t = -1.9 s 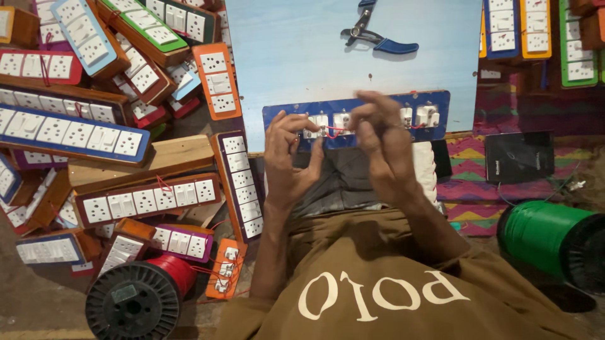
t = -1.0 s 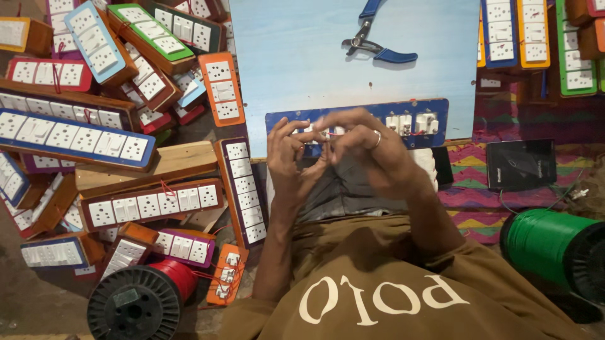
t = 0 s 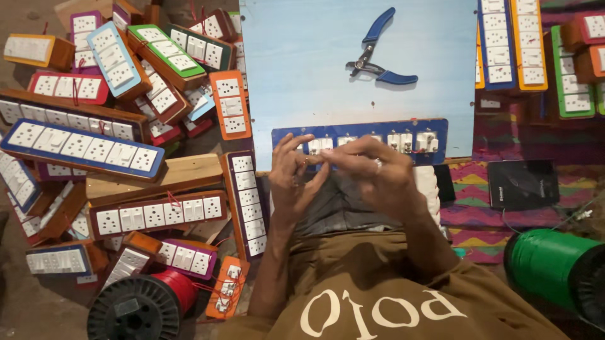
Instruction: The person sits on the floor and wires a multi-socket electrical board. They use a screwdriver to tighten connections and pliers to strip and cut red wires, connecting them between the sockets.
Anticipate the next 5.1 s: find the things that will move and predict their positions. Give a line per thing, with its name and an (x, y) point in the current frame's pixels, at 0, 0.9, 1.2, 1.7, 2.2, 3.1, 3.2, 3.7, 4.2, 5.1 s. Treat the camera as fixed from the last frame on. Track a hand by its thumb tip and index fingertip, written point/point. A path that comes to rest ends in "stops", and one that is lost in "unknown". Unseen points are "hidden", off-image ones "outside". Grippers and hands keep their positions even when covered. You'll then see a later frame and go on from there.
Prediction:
small yellow screwdriver: (316, 159) (333, 155) hidden hidden hidden hidden hidden hidden hidden hidden
red wire: (324, 160) (322, 159) (318, 159) hidden hidden hidden (303, 165) (306, 164) (309, 164) (311, 160)
left hand: (326, 162)/(313, 167) (323, 161)/(298, 168) (317, 160)/(297, 171) (316, 164)/(300, 170) (315, 161)/(296, 163) (290, 183)/(296, 178) (300, 177)/(298, 166) (309, 173)/(308, 160) (310, 167)/(306, 160) (322, 165)/(303, 161)
right hand: (331, 172)/(333, 156) (338, 147)/(340, 134) (328, 150)/(325, 140) (308, 175)/(315, 162) (314, 168)/(321, 157) (315, 178)/(312, 174) (318, 183)/(314, 169) (321, 160)/(313, 168) (324, 162)/(316, 163) (321, 167)/(313, 158)

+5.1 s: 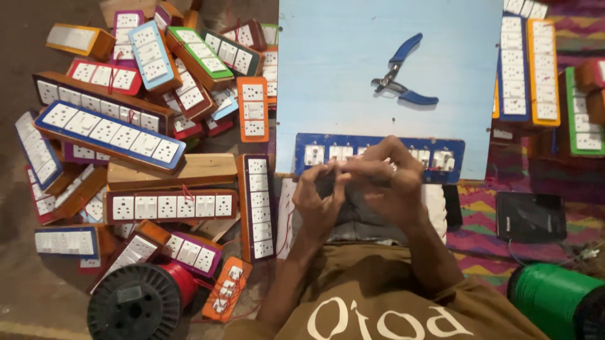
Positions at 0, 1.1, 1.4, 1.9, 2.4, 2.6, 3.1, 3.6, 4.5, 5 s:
blue-handled pliers: (396, 83) (396, 83) (396, 83) (402, 96) (510, 100) (386, 201) (329, 198) (345, 213) (357, 195) (354, 182)
red wire: (333, 166) (340, 168) (341, 174) (325, 176) (320, 175) (330, 171) (320, 173) (325, 179) (313, 179) (321, 171)
left hand: (343, 173)/(325, 167) (334, 167)/(325, 158) (335, 172)/(327, 164) (317, 178)/(307, 168) (310, 185)/(314, 173) (308, 188)/(315, 169) (315, 181)/(304, 164) (323, 191)/(311, 180) (319, 185)/(299, 177) (314, 178)/(305, 176)
right hand: (344, 172)/(340, 162) (358, 126)/(362, 115) (361, 117)/(352, 81) (397, 128)/(405, 59) (499, 108)/(461, 116) (384, 208)/(360, 208) (322, 205)/(315, 192) (330, 221)/(331, 192) (346, 200)/(348, 183) (351, 184)/(355, 164)

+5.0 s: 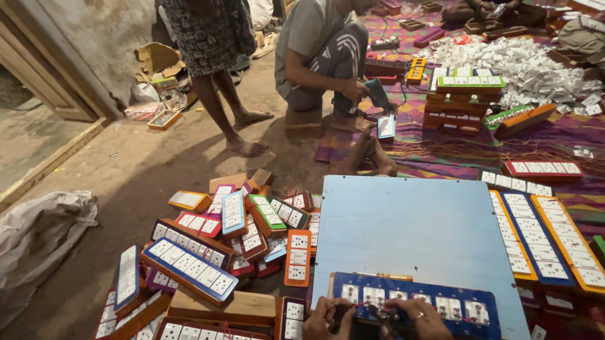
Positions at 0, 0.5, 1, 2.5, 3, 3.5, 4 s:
blue-handled pliers: (388, 316) (393, 315) (399, 326) (397, 303) (394, 326) stops
red wire: (357, 305) (365, 302) (374, 310) (370, 308) (374, 304) (377, 306) (376, 310)
left hand: (351, 312)/(343, 308) (363, 305)/(358, 307) (371, 308)/(358, 311) (366, 308)/(349, 313) (365, 302)/(355, 310) (371, 306)/(359, 310) (397, 330)/(369, 310)
right hand: (386, 320)/(389, 300) (391, 336)/(392, 281) outside/(396, 289) (388, 322)/(393, 275) (388, 339)/(393, 297) (387, 337)/(393, 295) outside/(401, 313)

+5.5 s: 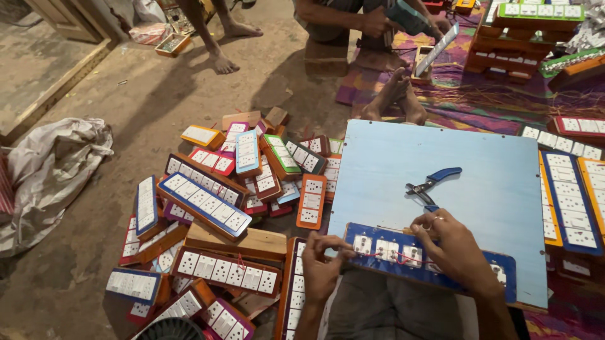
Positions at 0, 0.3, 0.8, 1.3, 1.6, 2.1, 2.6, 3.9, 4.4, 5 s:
small yellow screwdriver: (406, 230) (422, 218) (425, 230) (381, 244) (373, 250) hidden hidden (380, 257) (378, 253) hidden
red wire: (364, 254) (366, 248) (363, 251) (359, 250) (356, 249) (362, 250) (367, 251) (358, 242) (355, 242) hidden
left hand: (355, 249)/(342, 242) (365, 261)/(357, 241) (353, 249)/(340, 253) (359, 251)/(340, 249) (352, 248)/(333, 253) (355, 249)/(334, 250) (362, 253)/(349, 246) (356, 241)/(338, 235) (349, 247)/(341, 238) (356, 244)/(351, 237)
right hand: (414, 227)/(415, 227) (425, 225)/(429, 219) (428, 230)/(442, 222) (374, 246)/(378, 232) (371, 249)/(369, 236) (352, 256)/(346, 242) (398, 244)/(394, 224) (366, 251)/(370, 241) (367, 246)/(365, 240) (373, 235)/(382, 216)

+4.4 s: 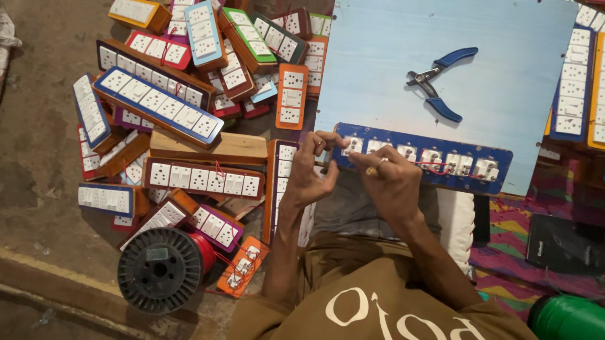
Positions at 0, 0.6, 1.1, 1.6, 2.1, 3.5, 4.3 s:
small yellow screwdriver: (370, 170) hidden hidden hidden hidden (515, 197) (520, 187)
red wire: (342, 155) hidden hidden hidden hidden (466, 183) (467, 177)
left hand: (335, 160)/(326, 152) (343, 157)/(337, 150) (343, 159)/(330, 158) (337, 165)/(335, 157) (339, 169)/(339, 157) (493, 185)/(484, 171) (491, 181)/(487, 173)
right hand: (356, 158)/(354, 152) (365, 151)/(379, 129) (353, 166)/(357, 163) (346, 179)/(343, 166) (348, 181)/(342, 163) (537, 184)/(570, 182) (529, 191)/(554, 186)

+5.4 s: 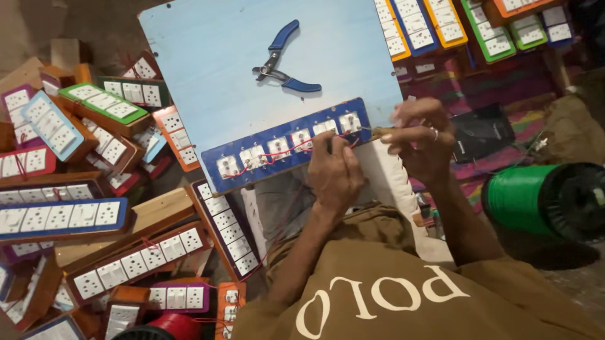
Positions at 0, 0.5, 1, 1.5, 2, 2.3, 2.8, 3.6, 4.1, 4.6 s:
blue-handled pliers: (275, 70) (275, 70) (275, 70) (275, 70) (275, 70) (275, 70) (303, 48) (320, 170) (324, 178) (345, 186)
small yellow screwdriver: (381, 131) (384, 128) (387, 122) (384, 127) (393, 115) (309, 103) (286, 122) stops
red wire: (340, 136) (351, 138) (353, 135) (318, 154) (315, 160) (313, 161) (310, 173) (299, 153) (305, 162) (320, 183)
left hand: (350, 145)/(348, 139) (359, 149)/(356, 139) (364, 140)/(361, 129) (364, 141)/(364, 128) (371, 138)/(359, 125) (369, 145)/(361, 128) (371, 132)/(361, 128) (295, 164)/(286, 157) (305, 167)/(297, 162) (326, 183)/(313, 193)
right hand: (385, 134)/(390, 130) (402, 123)/(394, 123) (403, 120)/(399, 116) (389, 127)/(389, 116) (426, 115)/(423, 104) (317, 88)/(323, 73) (304, 78)/(296, 26) (322, 179)/(308, 173) (317, 190)/(315, 173) (338, 190)/(337, 179)

